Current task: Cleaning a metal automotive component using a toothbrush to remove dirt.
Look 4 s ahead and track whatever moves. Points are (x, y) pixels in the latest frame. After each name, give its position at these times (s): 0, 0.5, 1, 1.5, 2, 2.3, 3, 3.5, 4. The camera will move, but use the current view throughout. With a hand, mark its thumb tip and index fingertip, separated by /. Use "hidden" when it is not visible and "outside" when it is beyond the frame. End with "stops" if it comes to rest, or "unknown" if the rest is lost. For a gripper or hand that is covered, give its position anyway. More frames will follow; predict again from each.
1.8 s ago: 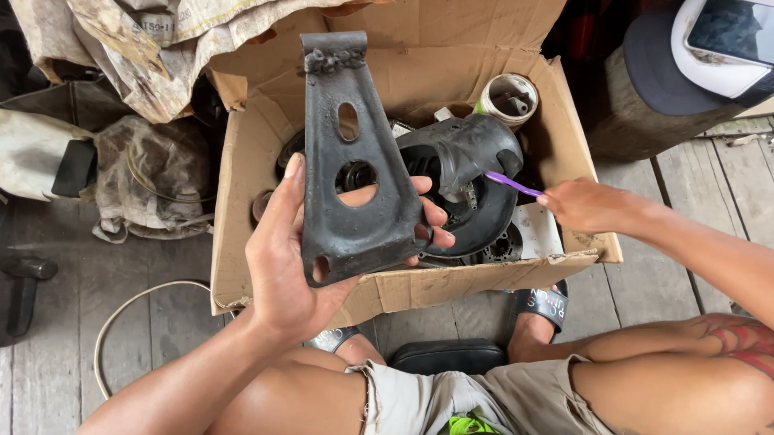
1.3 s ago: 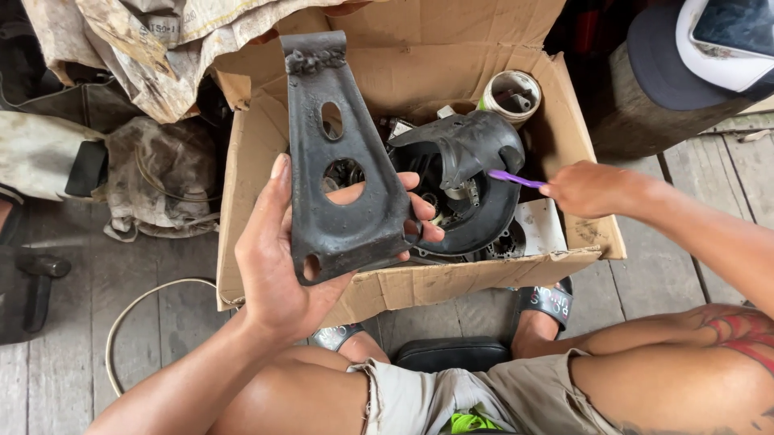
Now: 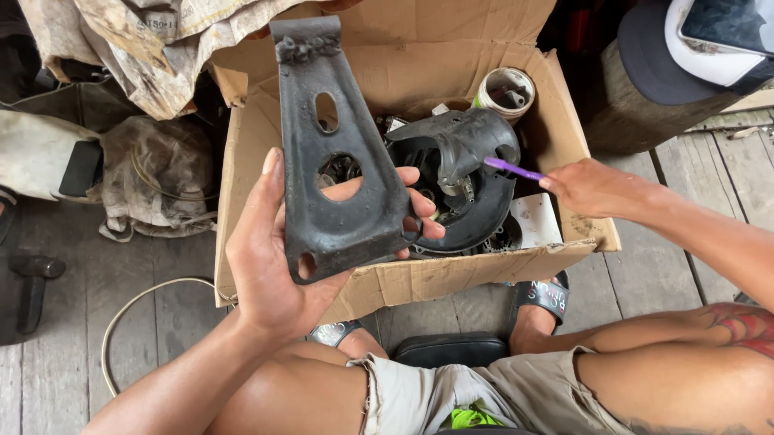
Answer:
dark metal bracket with holes: (336, 160) (325, 157) (318, 158) (301, 164) (396, 179) (445, 219) (449, 324) (450, 318) (451, 291)
purple toothbrush: (528, 174) (549, 133) (507, 152) (504, 146) (532, 157) (504, 230) (522, 288) (516, 284) (509, 278)
left hand: (269, 151)/(416, 177) (261, 151)/(408, 172) (254, 153)/(398, 172) (238, 161)/(386, 177) (348, 161)/(452, 205) (410, 191)/(485, 255) (430, 287)/(478, 360) (429, 281)/(478, 356) (423, 263)/(480, 324)
right hand: (539, 184)/(564, 206) (559, 142)/(583, 164) (513, 163)/(529, 187) (522, 168)/(525, 180) (549, 180)/(544, 197) (530, 241)/(531, 237) (550, 287)/(563, 277) (543, 289)/(558, 281) (538, 280)/(547, 272)

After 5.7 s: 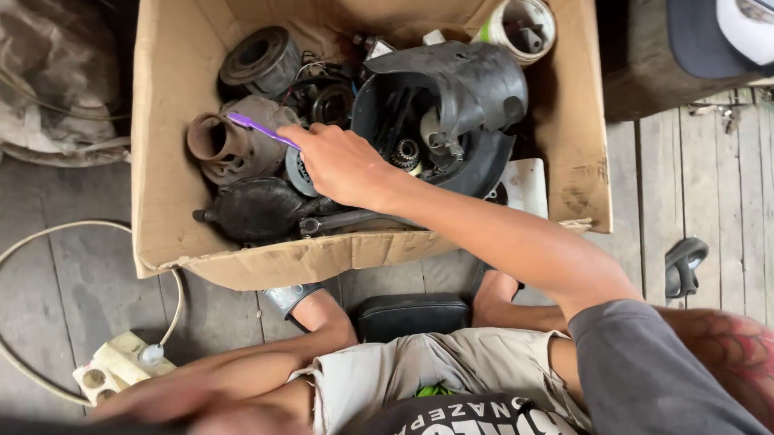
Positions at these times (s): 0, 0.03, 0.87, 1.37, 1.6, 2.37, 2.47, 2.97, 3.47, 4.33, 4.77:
purple toothbrush: (276, 137) (273, 138) (293, 158) (284, 157) (270, 126) (315, 147) (321, 139) (330, 121) (298, 136) (296, 146) (299, 161)
right hand: (308, 151)/(285, 135) (305, 153)/(280, 136) (314, 170)/(297, 161) (318, 173)/(296, 159) (321, 161)/(280, 129) (333, 163)/(321, 141) (340, 150)/(323, 138) (339, 116)/(337, 118) (348, 182)/(314, 145) (315, 170)/(304, 161) (316, 189)/(306, 179)

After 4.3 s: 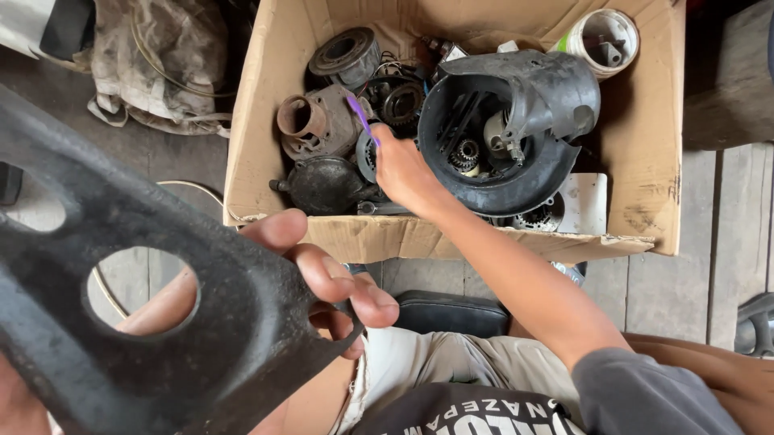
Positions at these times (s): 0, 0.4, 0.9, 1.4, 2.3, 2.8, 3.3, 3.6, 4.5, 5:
dark metal bracket with holes: (115, 268) (126, 265) (100, 268) (342, 189) (579, 188) (601, 158) (588, 204) (575, 190) (588, 179) (580, 168)
purple toothbrush: (368, 127) (369, 141) (359, 147) (542, 8) (680, 147) (692, 153) (705, 160) (711, 135) (605, 200) (707, 154)
left hand: (176, 281)/(299, 217) (206, 275)/(311, 221) (189, 267)/(283, 218) (250, 175)/(451, 204) (542, 145)/(626, 248) (568, 111)/(653, 221) (565, 159)/(619, 268) (551, 143)/(605, 252) (560, 143)/(605, 241) (540, 129)/(614, 233)
right hand: (381, 150)/(372, 142) (379, 168)/(372, 159) (393, 174)/(371, 154) (562, 52)/(548, 82) (705, 175)/(684, 173) outside (726, 178)/(726, 207) (718, 159)/(749, 195) (629, 213)/(647, 210) (731, 177)/(752, 198)

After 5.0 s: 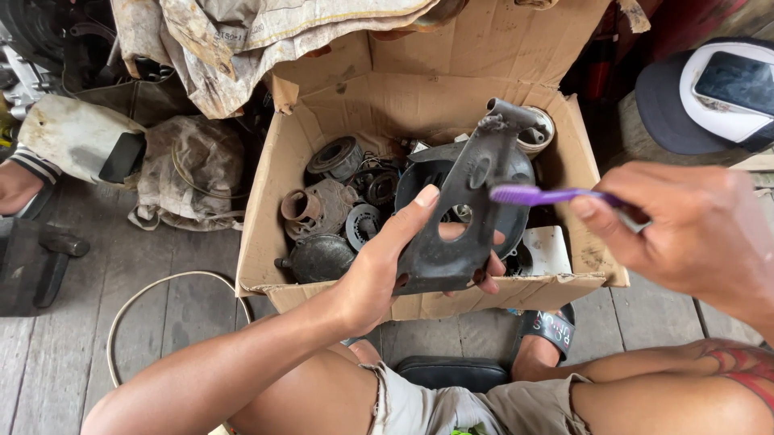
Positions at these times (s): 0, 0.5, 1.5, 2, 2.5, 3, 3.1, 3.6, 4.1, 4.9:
dark metal bracket with holes: (462, 208) (449, 193) (471, 221) (484, 229) (486, 224) (495, 229) (496, 229) (446, 175) (403, 149) (392, 144)
purple toothbrush: (564, 195) (543, 202) (571, 175) (556, 207) (546, 216) (533, 236) (522, 250) (533, 222) (483, 258) (528, 192)
left hand: (426, 187)/(503, 249) (416, 182)/(484, 239) (446, 202)/(499, 268) (462, 205)/(506, 272) (470, 202)/(508, 268) (475, 208)/(512, 278) (480, 210)/(512, 284) (405, 177)/(497, 195) (357, 161)/(467, 145) (345, 159)/(462, 140)
right hand: (575, 207)/(606, 220) (553, 213)/(590, 223) (583, 183)/(606, 190) (567, 217)/(586, 220) (562, 224)/(576, 222) (545, 242)/(565, 239) (534, 256)/(547, 244) (548, 231)/(570, 230) (484, 267)/(506, 277) (531, 197)/(566, 223)

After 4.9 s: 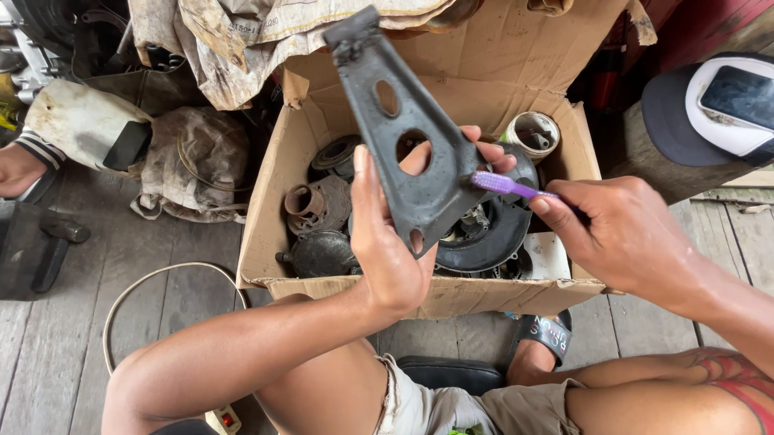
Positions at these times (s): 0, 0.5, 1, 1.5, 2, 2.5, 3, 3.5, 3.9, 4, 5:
dark metal bracket with holes: (408, 138) (471, 159) (497, 173) (490, 221) (477, 221) (480, 221) (484, 209) (485, 207) (468, 194) (474, 196) (452, 165)
purple toothbrush: (535, 195) (544, 191) (553, 167) (557, 176) (549, 171) (560, 165) (545, 186) (570, 163) (571, 180) (579, 180) (515, 240)
left hand: (360, 151)/(476, 138) (438, 169)/(512, 191) (466, 183)/(525, 237) (471, 196)/(515, 271) (450, 192)/(508, 271) (453, 191)/(515, 272) (453, 181)/(523, 258) (448, 178)/(526, 259) (438, 175)/(501, 242) (445, 180)/(502, 249) (420, 148)/(497, 191)
right hand: (537, 200)/(571, 227) (547, 198)/(587, 228) (557, 176)/(576, 230) (557, 185)/(583, 211) (551, 188)/(565, 208) (562, 188)/(597, 215) (544, 208)/(577, 229) (562, 189)/(583, 225) (574, 193)/(581, 212) (575, 205)/(597, 225) (530, 248)/(567, 270)

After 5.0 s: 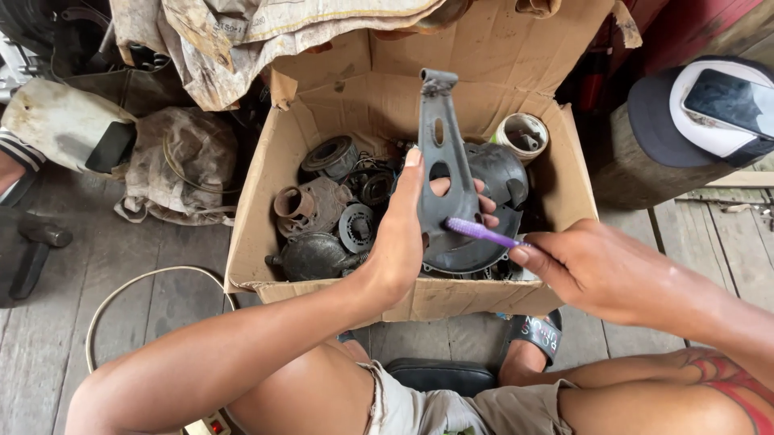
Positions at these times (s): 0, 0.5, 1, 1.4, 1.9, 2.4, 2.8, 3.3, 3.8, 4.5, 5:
dark metal bracket with holes: (441, 167) (414, 150) (408, 142) (452, 151) (422, 151) (412, 153) (446, 165) (464, 162) (484, 162) (482, 158) (442, 157)
purple toothbrush: (505, 242) (506, 220) (471, 254) (480, 236) (482, 236) (500, 219) (527, 199) (508, 219) (516, 234) (525, 239) (523, 239)
left hand: (408, 150)/(487, 193) (374, 141)/(469, 153) (371, 143)/(467, 141) (413, 162)/(499, 160) (383, 146)/(479, 160) (371, 143)/(474, 163) (416, 155)/(494, 203) (437, 155)/(499, 198) (462, 164)/(501, 211) (455, 171)/(496, 206) (404, 154)/(483, 189)
right hand: (520, 250)/(556, 271) (513, 236)/(551, 265) (478, 266)/(510, 310) (484, 256)/(515, 311) (485, 248)/(523, 287) (509, 232)/(546, 276) (543, 207)/(558, 250) (524, 222)/(540, 272) (529, 234)/(554, 303) (540, 235)/(592, 308) (538, 241)/(581, 314)

